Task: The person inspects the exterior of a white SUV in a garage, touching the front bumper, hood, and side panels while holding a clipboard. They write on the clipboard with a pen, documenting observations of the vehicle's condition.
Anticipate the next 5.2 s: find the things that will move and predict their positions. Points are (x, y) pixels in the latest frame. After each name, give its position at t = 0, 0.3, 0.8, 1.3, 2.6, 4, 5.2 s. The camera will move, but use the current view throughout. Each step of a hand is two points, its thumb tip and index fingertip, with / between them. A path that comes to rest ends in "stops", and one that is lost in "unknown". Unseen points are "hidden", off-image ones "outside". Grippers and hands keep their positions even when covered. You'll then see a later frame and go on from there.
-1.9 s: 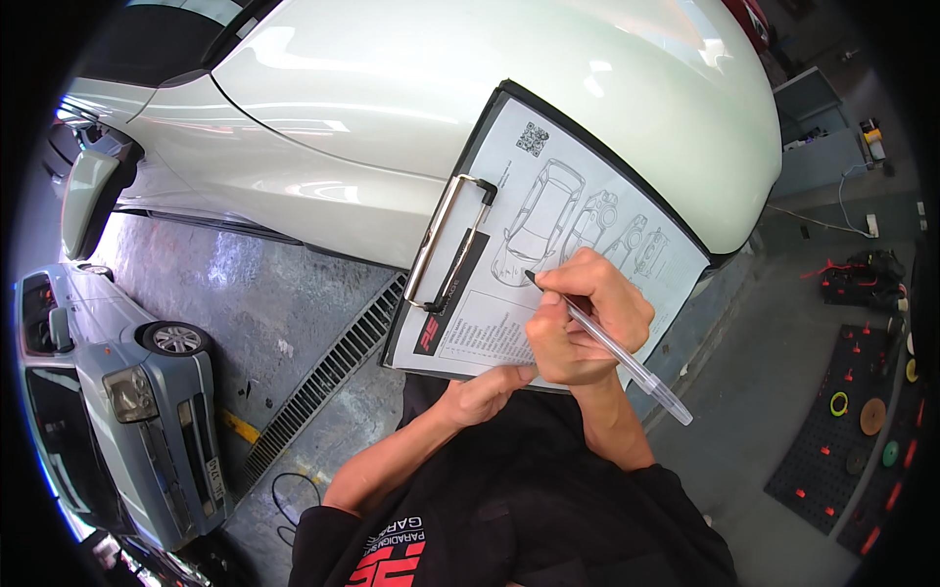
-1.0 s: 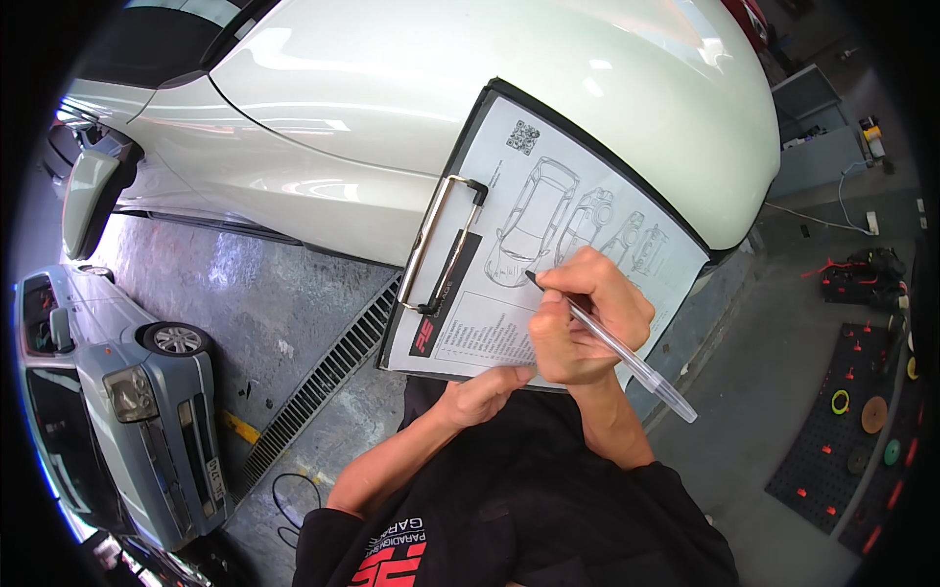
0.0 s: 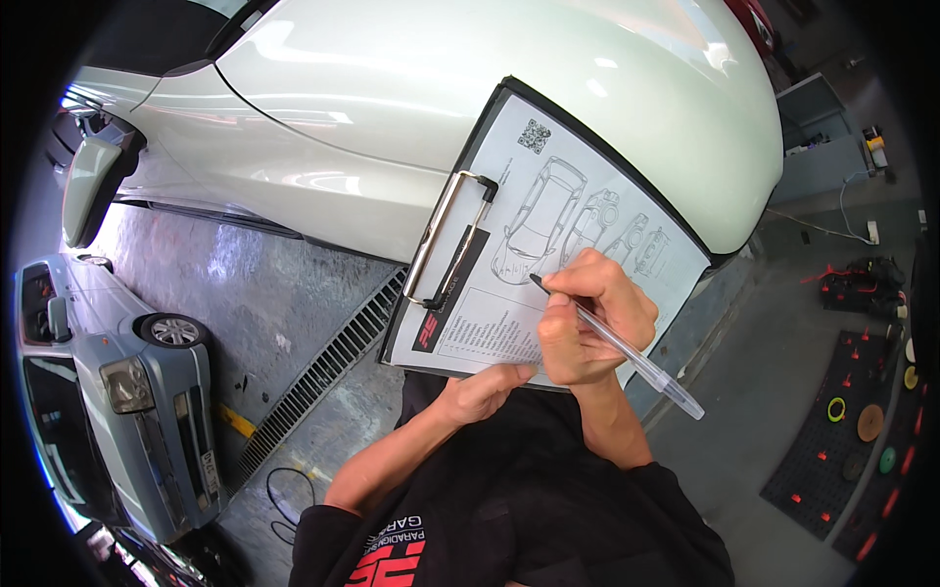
black clipboard with inspection form: (540, 255) (538, 255) (536, 257) (535, 261) (431, 411) (461, 426) (484, 353)
clear ballpoint pen: (617, 345) (606, 344) (604, 347) (624, 341) outside (600, 310) (529, 224)
left hand: (518, 369)/(533, 347) (515, 369)/(531, 355) (513, 374)/(526, 361) (517, 375)/(529, 355) (402, 453)/(403, 429) (424, 439)/(434, 428) (465, 360)/(468, 347)
right hand: (559, 299)/(559, 285) (548, 296)/(550, 283) (547, 298)/(543, 281) (562, 299)/(561, 283) outside (585, 269)/(591, 243) (506, 204)/(507, 185)

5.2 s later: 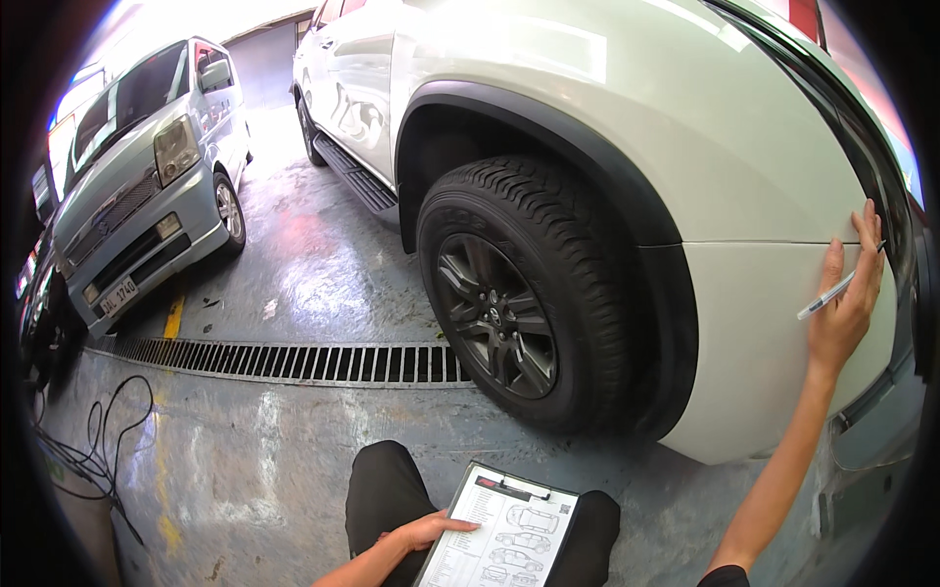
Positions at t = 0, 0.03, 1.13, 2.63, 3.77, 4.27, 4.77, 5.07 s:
black clipboard with inspection form: (499, 537) (500, 537) (496, 542) (507, 523) (500, 512) (495, 510) (497, 510) (509, 511)
clear ballpoint pen: (840, 285) (839, 285) (830, 282) (829, 305) (851, 328) (846, 324) (760, 405) (695, 447)
left hand: (475, 526)/(479, 518) (477, 525)/(479, 517) (480, 529)/(478, 523) (483, 523)/(482, 516) (468, 507)/(484, 500) (465, 506)/(474, 497) (465, 503)/(470, 495) (485, 502)/(490, 493)
right hand: (840, 241)/(851, 216) (840, 242)/(851, 217) (828, 237)/(843, 208) (840, 266)/(853, 245) (858, 286)/(872, 259) (856, 284)/(870, 257) unknown

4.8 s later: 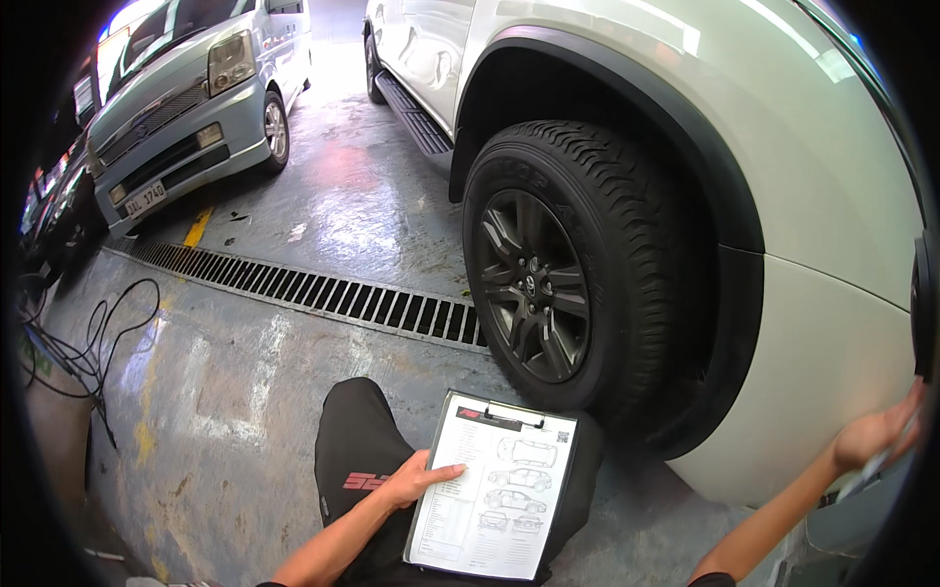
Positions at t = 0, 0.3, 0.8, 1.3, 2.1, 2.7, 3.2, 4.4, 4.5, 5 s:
black clipboard with inspection form: (492, 486) (505, 489) (510, 473) (515, 463) (520, 454) (510, 463) (512, 462) (513, 463) (515, 464) (521, 478)
clear ballpoint pen: (796, 422) (724, 454) (602, 484) (560, 448) (541, 463) (542, 466) (546, 466) (560, 473) (558, 471) (548, 488)
left hand: (461, 471)/(467, 464) (482, 473)/(489, 466) (502, 450)/(516, 449) (502, 451)/(520, 455) (503, 451)/(520, 458) (495, 449)/(509, 458) (489, 449)/(502, 457) (505, 446)/(522, 456) (506, 444)/(524, 455) (510, 466)/(533, 465)

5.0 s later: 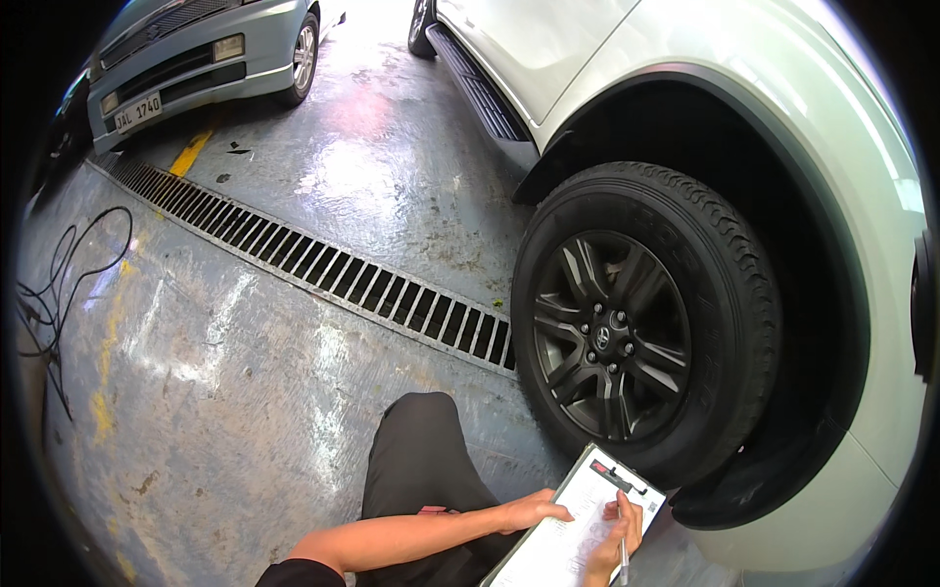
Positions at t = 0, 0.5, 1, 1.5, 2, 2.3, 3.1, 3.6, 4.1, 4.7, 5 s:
black clipboard with inspection form: (577, 525) (575, 542) (576, 539) (579, 537) (575, 542) (570, 549) (558, 538) (560, 537) (566, 537) (564, 533) (560, 531)
clear ballpoint pen: (623, 543) (636, 547) (632, 545) (629, 549) (619, 559) (621, 568) (609, 555) (602, 553) (616, 569) (617, 568) (634, 571)
left hand: (574, 517)/(583, 511) (581, 524)/(585, 508) (582, 524)/(587, 507) (577, 521)/(585, 508) (571, 524)/(577, 511) (561, 524)/(562, 516) (546, 510)/(546, 500) (548, 508)/(547, 496) (559, 512)/(559, 507) (556, 512)/(557, 507) (552, 511)/(552, 503)
right hand: (626, 517)/(620, 496) (639, 526)/(622, 519) (641, 525)/(622, 513) (633, 523)/(615, 514) (615, 531)/(615, 523) (621, 535)/(604, 524) (604, 526)/(606, 515) (600, 527)/(601, 520) (607, 545)/(607, 537) (606, 546)/(614, 538) (628, 549)/(637, 540)

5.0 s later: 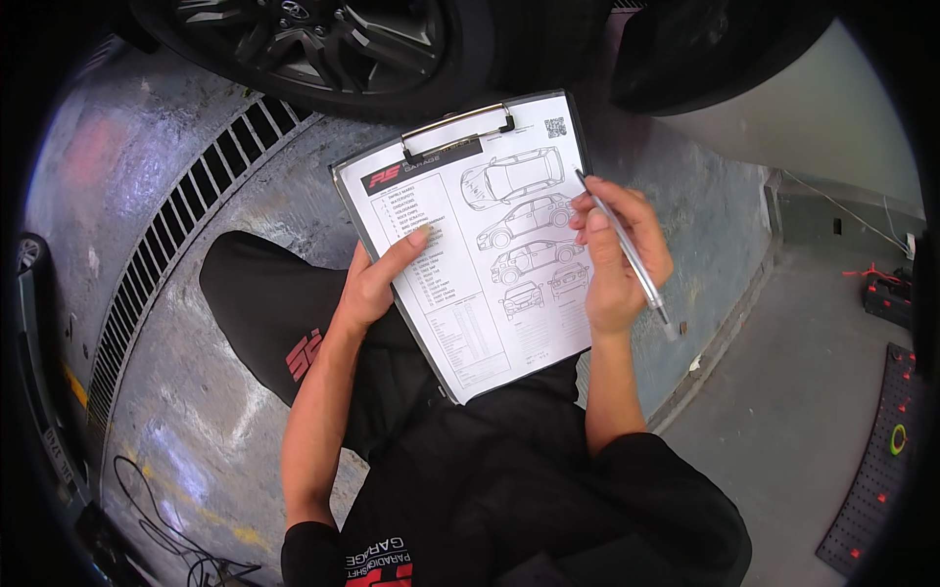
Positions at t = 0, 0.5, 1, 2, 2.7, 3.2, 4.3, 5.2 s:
black clipboard with inspection form: (470, 244) (471, 243) (449, 238) (438, 235) (437, 236) hidden (434, 236) (463, 245)
clear ballpoint pen: (626, 254) (628, 260) (608, 291) (593, 292) (594, 293) (591, 292) (590, 291) (591, 263)
left hand: (419, 236)/(430, 214) (420, 235)/(430, 216) (384, 235)/(392, 213) (372, 239)/(381, 218) (373, 240)/(379, 216) unknown
right hand: (583, 217)/(588, 192) (586, 223)/(580, 200) (565, 259)/(565, 240) (548, 260)/(552, 251) (547, 259)/(552, 250) (546, 260)/(551, 249) (548, 259)/(551, 250) (568, 225)/(564, 201)

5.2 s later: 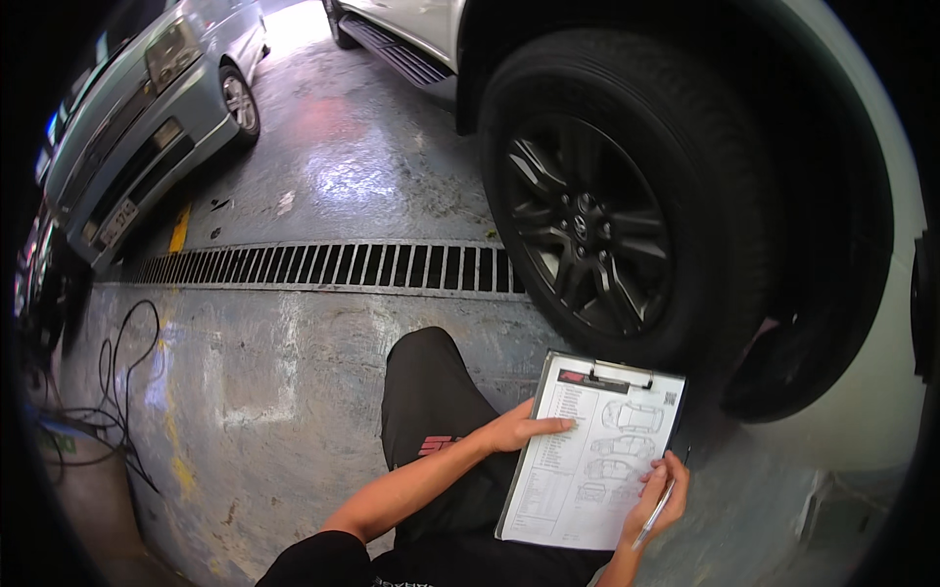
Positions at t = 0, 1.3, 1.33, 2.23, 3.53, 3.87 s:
clear ballpoint pen: (661, 502) (653, 482) (652, 482) (645, 479) (638, 501) (642, 508)
right hand: (661, 470)/(667, 455) (639, 453)/(643, 436) (637, 453)/(646, 434) (633, 448)/(632, 433) (630, 459)/(634, 444) (640, 465)/(644, 451)

